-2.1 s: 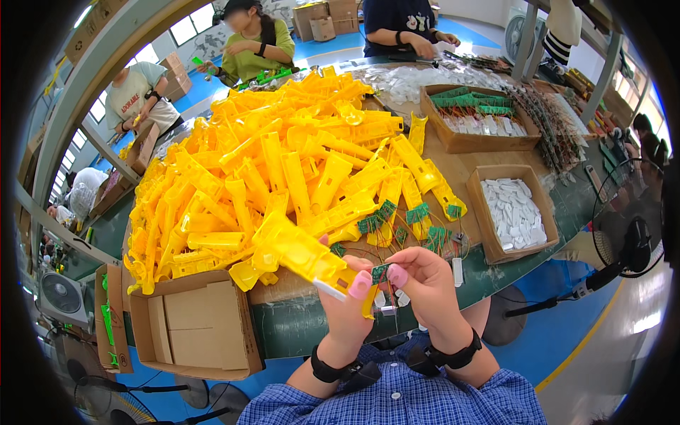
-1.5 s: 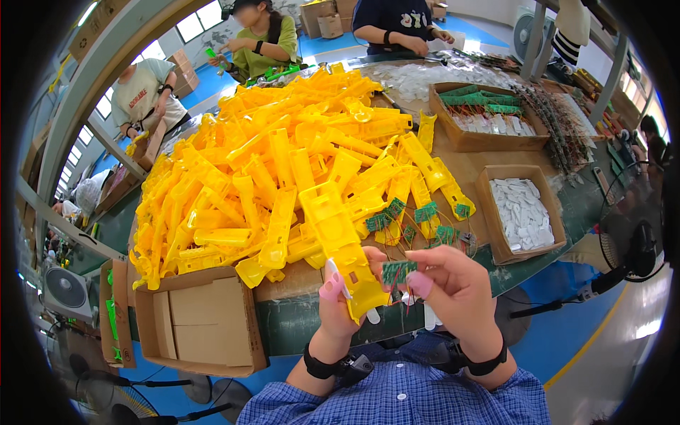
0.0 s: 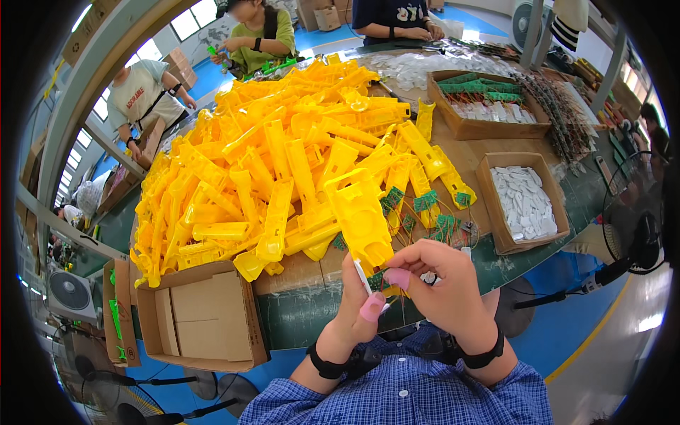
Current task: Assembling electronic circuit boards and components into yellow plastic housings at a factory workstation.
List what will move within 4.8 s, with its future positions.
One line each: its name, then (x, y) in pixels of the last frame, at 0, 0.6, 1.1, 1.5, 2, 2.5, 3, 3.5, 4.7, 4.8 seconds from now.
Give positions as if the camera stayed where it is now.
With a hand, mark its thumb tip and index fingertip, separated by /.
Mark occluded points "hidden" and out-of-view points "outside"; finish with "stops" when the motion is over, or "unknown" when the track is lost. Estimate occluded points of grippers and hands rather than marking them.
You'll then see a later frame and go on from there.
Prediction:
yellow plastic housing: (361, 228) (372, 226) (360, 229) (358, 230) (351, 232) (295, 225) (374, 243) (390, 254) (370, 298) (370, 297)
green circuit board with wired white module: (377, 280) (384, 278) (378, 276) (376, 282) (363, 265) (321, 247) (374, 284) (393, 285) (377, 302) (378, 302)
left hand: (383, 295)/(366, 244) (384, 285)/(378, 242) (377, 283)/(372, 242) (370, 274)/(365, 242) (326, 264)/(368, 243) (297, 255)/(305, 230) (364, 292)/(366, 249) (387, 304)/(380, 257) (373, 320)/(359, 259) (371, 320)/(358, 261)
right hand: (392, 276)/(393, 261) (393, 277)/(404, 258) (391, 277)/(392, 246) (389, 280)/(383, 253) (399, 264)/(389, 238) (400, 328)/(388, 286) (449, 272)/(479, 237) (423, 274)/(420, 234) (398, 297)/(392, 279) (396, 296)/(390, 279)

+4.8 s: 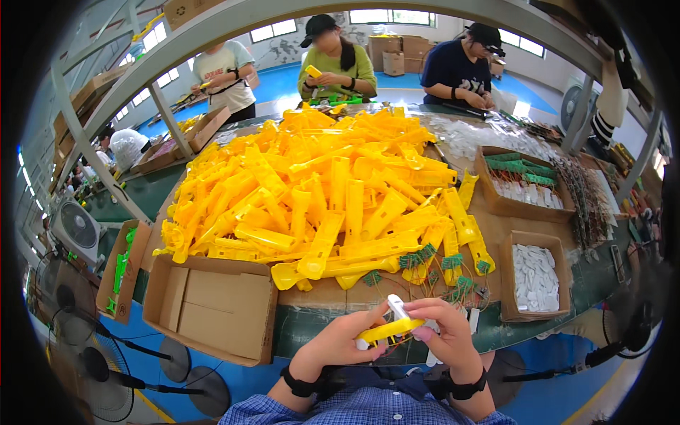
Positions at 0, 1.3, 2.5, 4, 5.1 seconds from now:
yellow plastic housing: (389, 329) (227, 321) stops
green circuit board with wired white module: (393, 336) (224, 329) stops
yellow plastic housing: (322, 244) (322, 244) (332, 240) (355, 273) (397, 296)
left hand: (382, 350)/(387, 296) (212, 311)/(197, 292) (332, 277)/(314, 243) (330, 299)/(340, 277) (391, 311)/(393, 280)
right hand: (414, 331)/(414, 316) (492, 285)/(500, 277) (478, 269)/(486, 261) (528, 285)/(531, 278) (408, 324)/(412, 304)

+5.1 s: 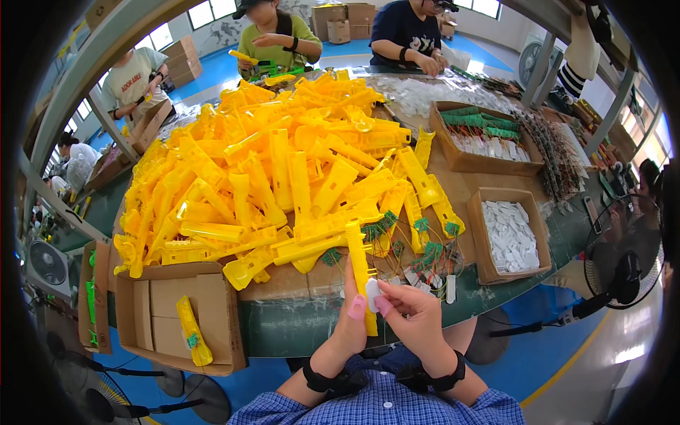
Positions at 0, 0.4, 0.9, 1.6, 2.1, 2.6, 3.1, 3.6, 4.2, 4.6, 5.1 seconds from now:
yellow plastic housing: (361, 276) (354, 273) (342, 273) (350, 249) (329, 251) (326, 253) (333, 255) (360, 249) (359, 246) (369, 246) (365, 247)
small white plastic cover: (373, 294) (366, 293) (356, 295) (366, 286) (360, 292) (358, 292) (341, 286) (354, 286) (354, 283) (363, 290) (358, 288)
green circuit board with wired white module: (431, 252) (431, 252) (431, 252) (421, 255) (392, 269) (387, 270) (395, 271) (373, 293) stops
left hand: (356, 295)/(355, 257) (377, 299)/(339, 257) (376, 297)/(343, 263) (392, 287)/(358, 247) (385, 283)/(349, 254) (382, 280)/(345, 256) (348, 281)/(357, 256) (342, 277)/(376, 258) (348, 289)/(370, 262) (376, 304)/(367, 262) (373, 300)/(365, 257)
right hand: (380, 304)/(380, 282) (382, 306)/(378, 285) (457, 243)/(458, 229) (432, 252)/(424, 242) (402, 278)/(404, 265) (399, 279)/(399, 269) (408, 277)/(409, 262) (389, 303)/(387, 283) (388, 302)/(386, 286) (389, 299)/(397, 269) (387, 293)/(393, 267)

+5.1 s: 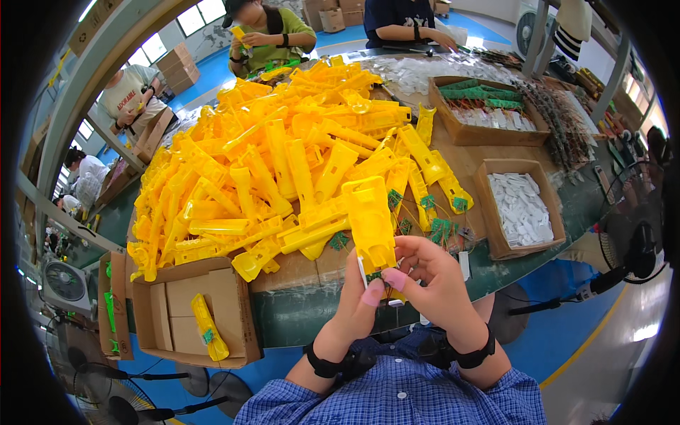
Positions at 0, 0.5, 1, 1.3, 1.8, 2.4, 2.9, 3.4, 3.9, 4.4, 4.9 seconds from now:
yellow plastic housing: (370, 231) (361, 231) (362, 231) (362, 232) (351, 234) (354, 237) (346, 236) (350, 234) (359, 237) stops
small white plastic cover: (361, 271) (356, 269) (356, 274) (357, 274) (348, 271) (348, 273) (347, 277) (347, 274) (353, 274) (357, 275) (354, 269)
left hand: (376, 282)/(367, 239) (370, 279)/(359, 242) (373, 277)/(369, 246) (377, 276)/(369, 249) (363, 271)/(362, 244) (370, 276)/(366, 248) (400, 284)/(377, 257) (395, 280)/(375, 255) (390, 281)/(376, 250) (379, 278)/(369, 246) (370, 273)/(366, 246)
right hand: (390, 274)/(395, 246) (393, 279)/(392, 261) (390, 279)/(384, 254) (388, 275)/(383, 255) (409, 261)/(394, 246) (417, 263)/(409, 250) (405, 265)/(395, 245) (399, 266)/(396, 254) (410, 261)/(403, 245) (389, 279)/(385, 254) (390, 277)/(382, 252)

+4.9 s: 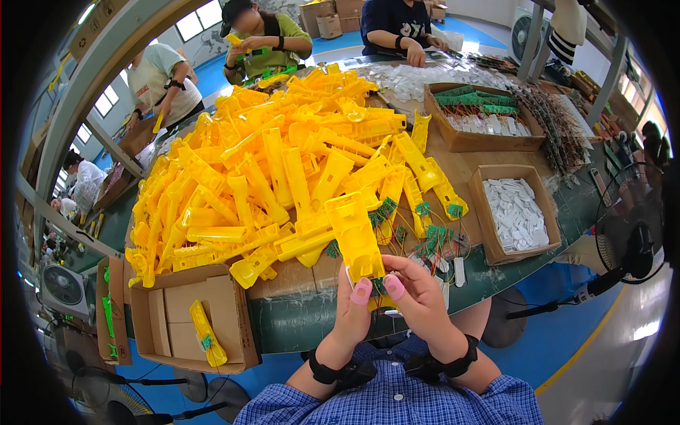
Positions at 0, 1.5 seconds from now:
yellow plastic housing: (356, 244) (300, 234)
small white plastic cover: (350, 276) (298, 259)
green circuit board with wired white module: (374, 287) (322, 258)
left hand: (366, 280)/(362, 253) (316, 260)/(314, 243)
right hand: (385, 284)/(378, 260) (408, 342)/(394, 299)

